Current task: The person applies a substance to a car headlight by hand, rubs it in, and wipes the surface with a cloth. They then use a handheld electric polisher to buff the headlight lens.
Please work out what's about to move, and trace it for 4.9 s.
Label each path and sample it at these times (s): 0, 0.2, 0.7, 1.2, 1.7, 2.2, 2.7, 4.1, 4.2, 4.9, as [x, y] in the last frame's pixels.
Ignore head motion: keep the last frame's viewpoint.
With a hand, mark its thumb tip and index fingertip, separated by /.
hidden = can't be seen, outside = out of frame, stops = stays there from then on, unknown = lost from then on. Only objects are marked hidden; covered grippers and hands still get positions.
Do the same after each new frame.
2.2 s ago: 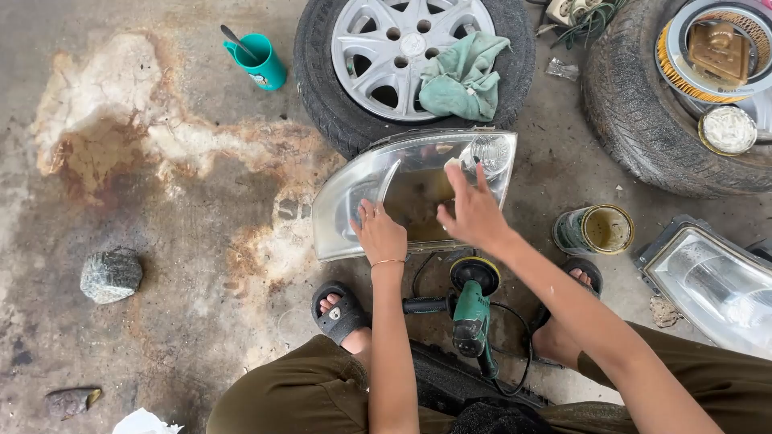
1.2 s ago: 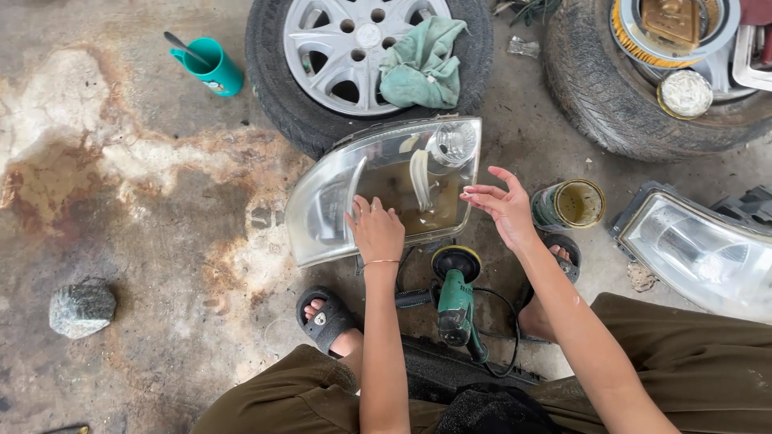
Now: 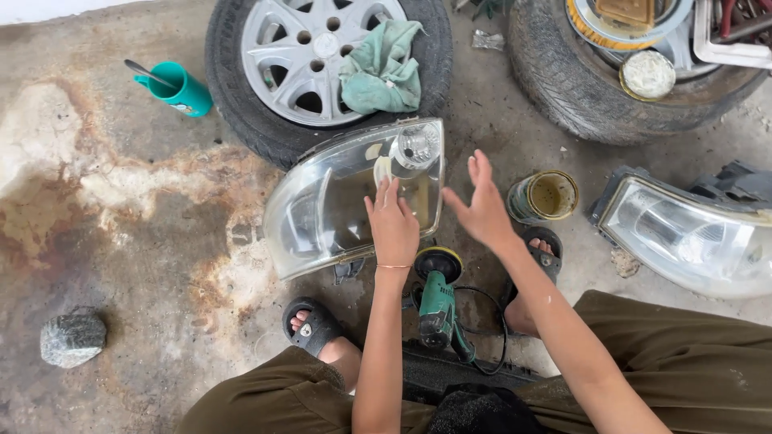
left hand: [401, 202]/[395, 180] [353, 214]/[340, 190] [316, 220]/[300, 205] [317, 222]/[303, 208] [323, 227]/[310, 214] [322, 219]/[311, 206] [317, 213]/[305, 200] [318, 230]/[306, 213] stops
right hand: [437, 187]/[474, 152] [375, 209]/[402, 156] [339, 273]/[335, 204] [351, 263]/[366, 206] [350, 276]/[352, 214] [332, 262]/[327, 197] [325, 205]/[358, 148] [338, 276]/[361, 223] [370, 255]/[408, 216] [320, 264]/[331, 206]

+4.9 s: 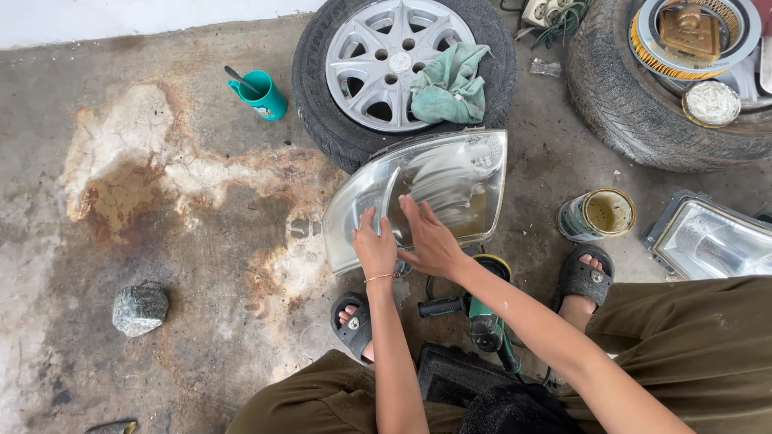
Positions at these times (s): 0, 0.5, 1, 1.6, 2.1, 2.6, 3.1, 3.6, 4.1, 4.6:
left hand: [384, 221]/[375, 208] [366, 221]/[360, 207] [366, 213]/[357, 203] [377, 218]/[366, 209] [382, 218]/[363, 211] [398, 212]/[364, 210] [389, 230]/[366, 212] [392, 238]/[366, 212] [375, 225]/[368, 210] [384, 209]/[380, 210]
right hand: [386, 251]/[403, 198] [383, 201]/[405, 159] [369, 180]/[406, 146] [396, 194]/[420, 148] [443, 166]/[473, 132] [473, 175]/[514, 153] [427, 229]/[457, 183] [435, 234]/[469, 198] [462, 243]/[502, 216] [393, 280]/[413, 226]

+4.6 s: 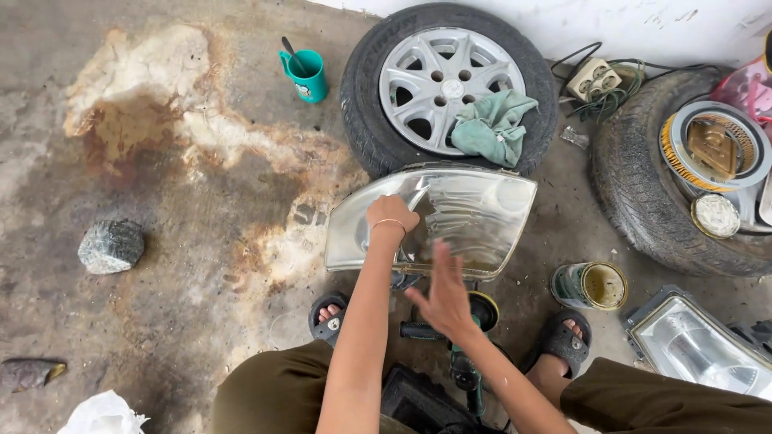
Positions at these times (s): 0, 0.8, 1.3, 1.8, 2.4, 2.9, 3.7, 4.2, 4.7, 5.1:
left hand: [406, 219]/[400, 218] [408, 215]/[405, 217] [403, 222]/[400, 223] [401, 227]/[392, 227] stops
right hand: [401, 289]/[435, 243] [385, 320]/[397, 271] [452, 296]/[467, 262] [471, 285]/[505, 261] [501, 286]/[510, 278] [475, 298]/[505, 270] [443, 280]/[483, 254] [429, 288]/[474, 256] [428, 301]/[468, 264] [392, 315]/[410, 264]

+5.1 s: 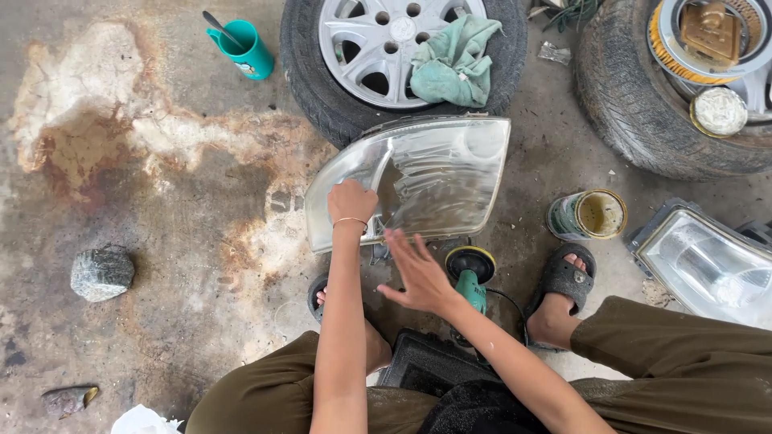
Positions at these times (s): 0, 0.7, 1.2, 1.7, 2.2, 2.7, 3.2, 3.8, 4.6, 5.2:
left hand: [367, 197]/[362, 202] [362, 194]/[361, 198] [365, 192]/[363, 199] [368, 191]/[362, 196] [363, 194]/[366, 201] [366, 195]/[368, 199] [368, 194]/[366, 201] [361, 199]/[364, 201] [351, 217]/[360, 200] [349, 220]/[359, 193]
right hand: [376, 290]/[384, 236] [392, 207]/[439, 169] [410, 179]/[469, 149] [397, 179]/[447, 140] [373, 190]/[396, 134] [376, 162]/[405, 112] [402, 126]/[452, 90] [394, 152]/[433, 118] [343, 181]/[381, 135] [398, 136]/[446, 100]

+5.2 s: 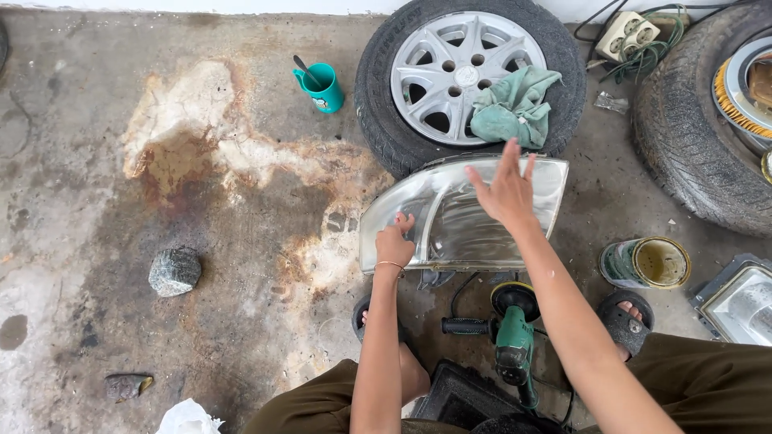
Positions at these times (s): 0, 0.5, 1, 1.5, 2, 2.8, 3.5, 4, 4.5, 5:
right hand: [464, 168]/[511, 138] [441, 204]/[477, 176] [419, 260]/[433, 218] [417, 308]/[423, 259] [424, 320]/[425, 272] [451, 236]/[492, 189] [468, 279]/[514, 247] [408, 249]/[428, 203] [396, 209]/[419, 164] [411, 254]/[420, 209]

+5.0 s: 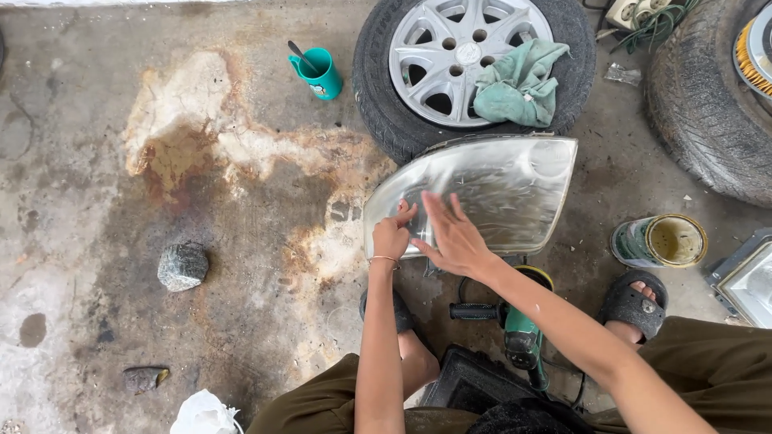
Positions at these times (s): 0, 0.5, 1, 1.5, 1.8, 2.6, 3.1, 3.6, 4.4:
light green cloth: [519, 84] [519, 84] [519, 84] [526, 81] [601, 104] [558, 216] [534, 224] [527, 231] [519, 234]
left hand: [400, 231]/[417, 207] [402, 231]/[417, 207] [468, 133]/[470, 124] [509, 110]/[504, 110] [574, 88]/[582, 93] [561, 197]/[557, 195] [528, 193]/[525, 204] [541, 218]/[538, 223] [524, 213]/[525, 232]
right hand: [410, 242]/[419, 196] [417, 305]/[410, 260] [514, 159]/[539, 122] [665, 105]/[643, 94] [766, 128]/[760, 75] [658, 268]/[638, 185] [650, 291]/[618, 186] [612, 304]/[638, 196] [562, 320]/[568, 230]

